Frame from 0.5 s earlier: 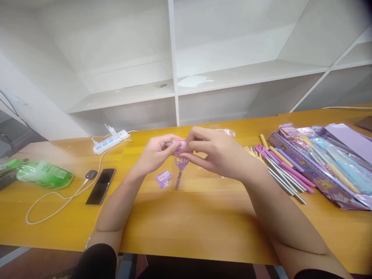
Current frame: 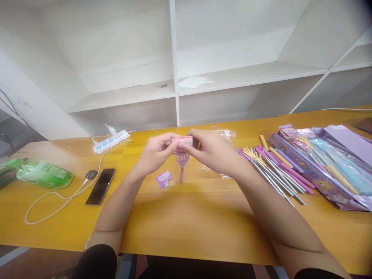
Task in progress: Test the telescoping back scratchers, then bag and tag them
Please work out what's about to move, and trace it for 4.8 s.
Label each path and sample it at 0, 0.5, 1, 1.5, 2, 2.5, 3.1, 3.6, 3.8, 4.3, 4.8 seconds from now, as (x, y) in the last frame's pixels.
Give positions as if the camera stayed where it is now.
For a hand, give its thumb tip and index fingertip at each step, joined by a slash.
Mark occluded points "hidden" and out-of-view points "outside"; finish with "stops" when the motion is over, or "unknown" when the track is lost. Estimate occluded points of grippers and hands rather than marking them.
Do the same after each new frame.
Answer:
purple back scratcher in clear tagged bag: (183, 161) (182, 161) (181, 160) (181, 161) (182, 160) (181, 159) (180, 152) (321, 123) hidden hidden hidden
left hand: (183, 142)/(188, 140) (182, 141)/(185, 139) (182, 141)/(184, 139) (185, 146)/(185, 143) (183, 145)/(187, 141) (180, 144)/(185, 139) (171, 139)/(173, 125) (165, 139)/(170, 120) (166, 139)/(172, 121) (170, 142)/(178, 131) (174, 144)/(182, 143)
right hand: (177, 145)/(192, 150) (184, 145)/(193, 152) (183, 145)/(190, 153) (180, 147)/(185, 156) (185, 145)/(188, 157) (194, 151)/(196, 154) (179, 160)/(182, 160) (317, 122)/(318, 128) unknown

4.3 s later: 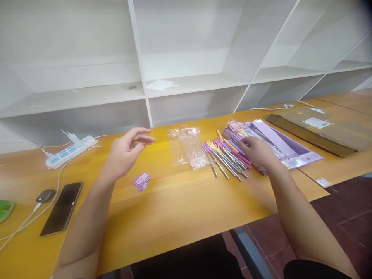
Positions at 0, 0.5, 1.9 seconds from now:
left hand: (143, 144)/(150, 133) (148, 145)/(156, 144) (153, 148)/(160, 147)
right hand: (239, 143)/(240, 147) (225, 159)/(228, 163) (206, 124)/(212, 126)

